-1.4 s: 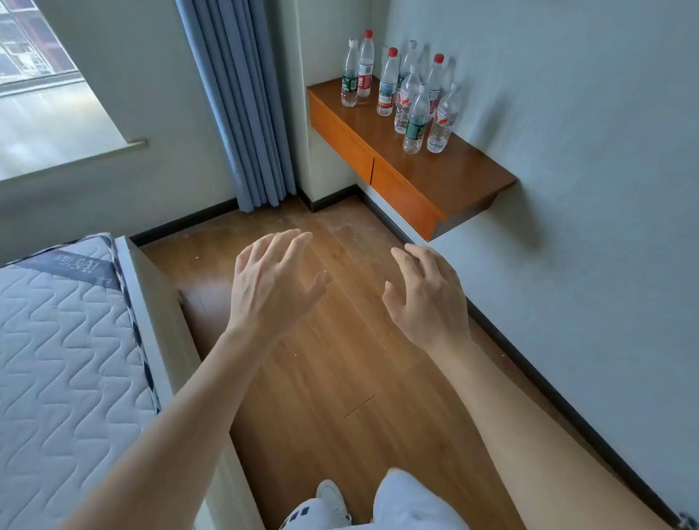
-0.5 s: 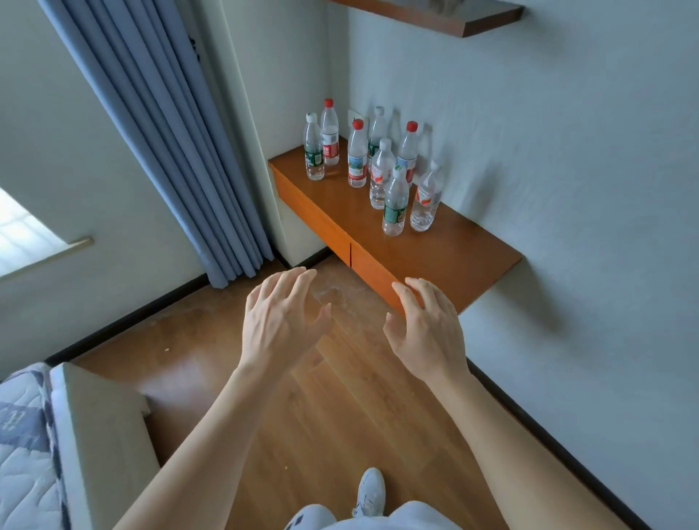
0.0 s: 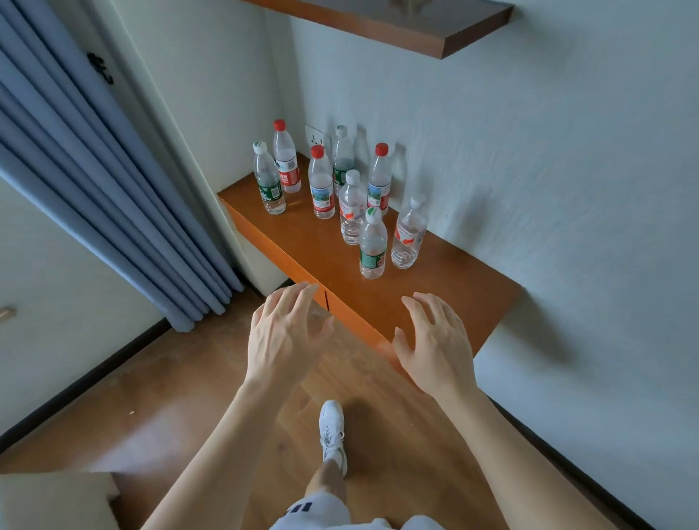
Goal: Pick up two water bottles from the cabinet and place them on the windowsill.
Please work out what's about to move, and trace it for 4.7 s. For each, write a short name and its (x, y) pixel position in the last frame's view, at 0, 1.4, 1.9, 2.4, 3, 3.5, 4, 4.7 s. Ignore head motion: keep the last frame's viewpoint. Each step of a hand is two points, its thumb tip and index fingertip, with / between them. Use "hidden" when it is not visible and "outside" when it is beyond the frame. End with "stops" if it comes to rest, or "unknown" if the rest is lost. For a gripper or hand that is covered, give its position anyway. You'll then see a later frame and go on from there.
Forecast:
green-label water bottle: (374, 245) (378, 228) (376, 187) (317, 165) (106, 259) outside outside outside
white-capped red-label water bottle: (408, 234) (413, 227) (436, 194) (398, 160) (188, 208) outside outside outside
left hand: (329, 318)/(314, 289) (390, 241)/(380, 217) (398, 190)/(385, 173) (341, 163)/(317, 144) (132, 240)/(97, 243) outside outside outside
right hand: (394, 331)/(406, 305) (390, 225)/(412, 228) (411, 195)/(437, 181) (373, 159)/(397, 144) (164, 226)/(173, 197) outside outside outside

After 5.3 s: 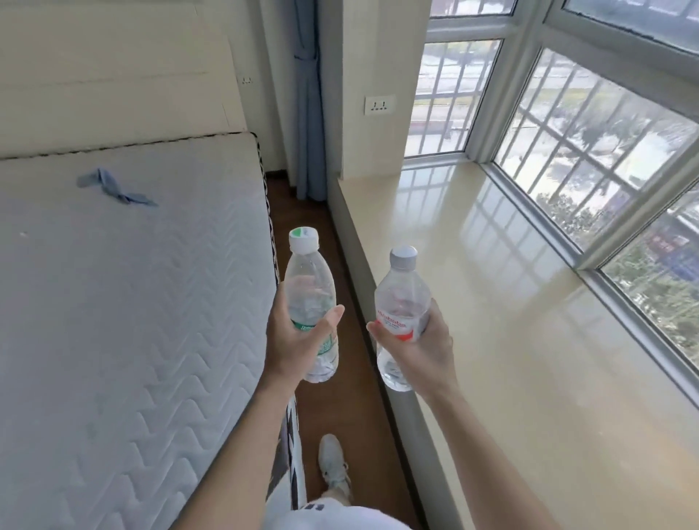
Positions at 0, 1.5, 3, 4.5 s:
green-label water bottle: (311, 306) (350, 45) (430, 159) (424, 150)
white-capped red-label water bottle: (401, 319) (387, 85) (443, 186) (434, 178)
left hand: (342, 307)/(308, 276) (361, 81)/(354, 65) (426, 179)/(432, 173) (406, 162)/(414, 153)
right hand: (371, 328)/(398, 302) (373, 89)/(386, 84) (429, 190)/(440, 197) (428, 197)/(444, 198)

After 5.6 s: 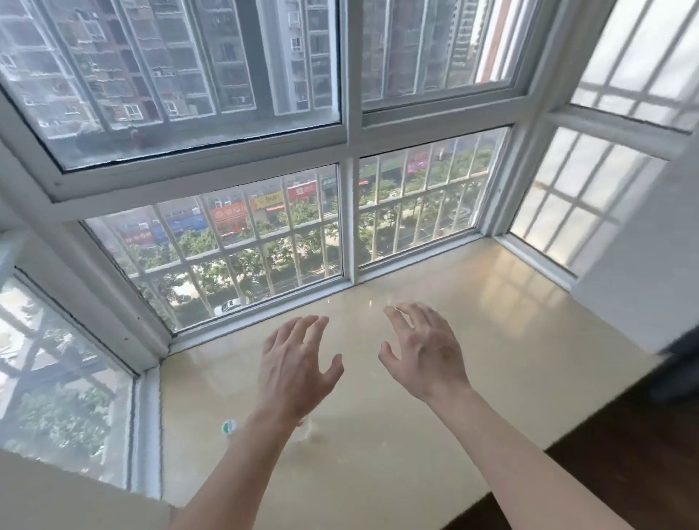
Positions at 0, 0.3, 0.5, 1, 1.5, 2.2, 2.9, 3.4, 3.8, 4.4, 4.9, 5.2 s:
left hand: (340, 357)/(324, 321) (450, 397)/(444, 353) (537, 436)/(533, 383) outside outside outside outside outside outside outside outside outside
right hand: (388, 345)/(393, 317) (515, 411)/(534, 381) (627, 475)/(651, 451) outside outside outside outside outside outside outside outside outside

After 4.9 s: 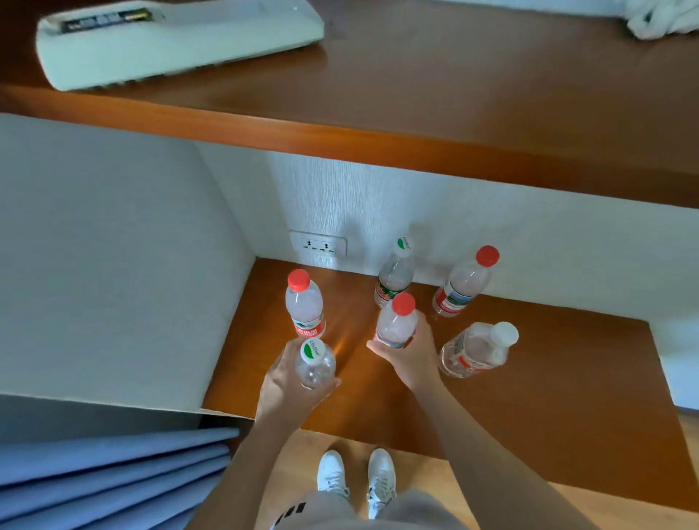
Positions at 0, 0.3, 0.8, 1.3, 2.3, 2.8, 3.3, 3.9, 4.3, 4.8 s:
green-label water bottle: (315, 364) (309, 364) (269, 335) (88, 494) hidden hidden hidden hidden hidden hidden
red-capped water bottle with blue and red label: (395, 323) (390, 323) (372, 296) (202, 399) hidden hidden hidden hidden hidden hidden
left hand: (343, 389)/(310, 348) (338, 375)/(299, 346) (313, 335)/(265, 304) (123, 492)/(54, 488) unknown
right hand: (366, 345)/(399, 313) (364, 336)/(398, 300) (333, 318)/(370, 267) (176, 453)/(180, 383) unknown

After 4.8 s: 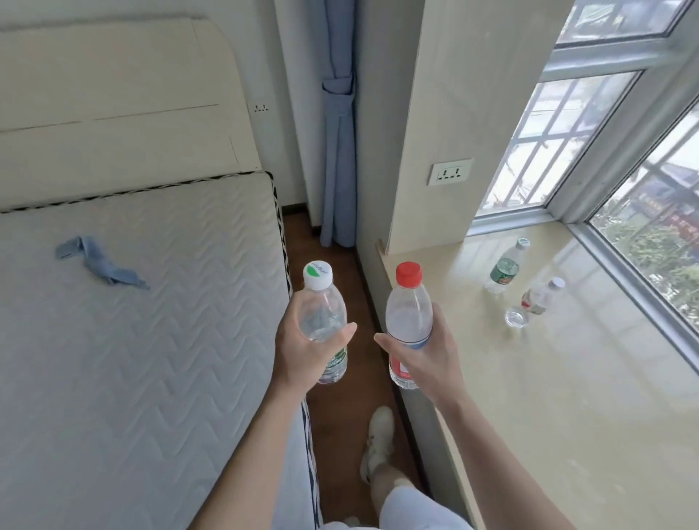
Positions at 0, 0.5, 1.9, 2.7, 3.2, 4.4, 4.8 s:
green-label water bottle: (324, 322) (407, 190) (489, 259) (482, 272) (476, 285) (493, 219) (493, 219)
red-capped water bottle with blue and red label: (408, 325) (451, 209) (512, 300) (505, 321) (498, 327) (510, 251) (510, 251)
left hand: (356, 328)/(328, 300) (423, 208)/(412, 179) (489, 275)/(491, 266) (480, 289)/(487, 274) (460, 296)/(470, 287) (537, 199)/(559, 184) (597, 194)/(629, 177)
right hand: (376, 338)/(405, 308) (430, 210)/(454, 197) (490, 292)/(511, 301) (482, 310)/(499, 321) (472, 318)/(491, 326) (590, 254)/(623, 246) (620, 238)/(663, 233)

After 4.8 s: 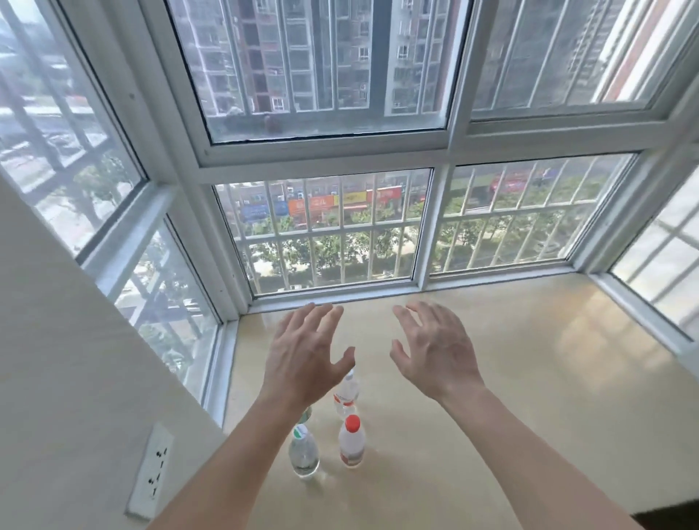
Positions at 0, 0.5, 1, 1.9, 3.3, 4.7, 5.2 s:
left hand: (353, 348)/(337, 310) (526, 429)/(523, 373) outside outside unknown
right hand: (399, 349)/(403, 318) (588, 464)/(615, 434) outside outside unknown

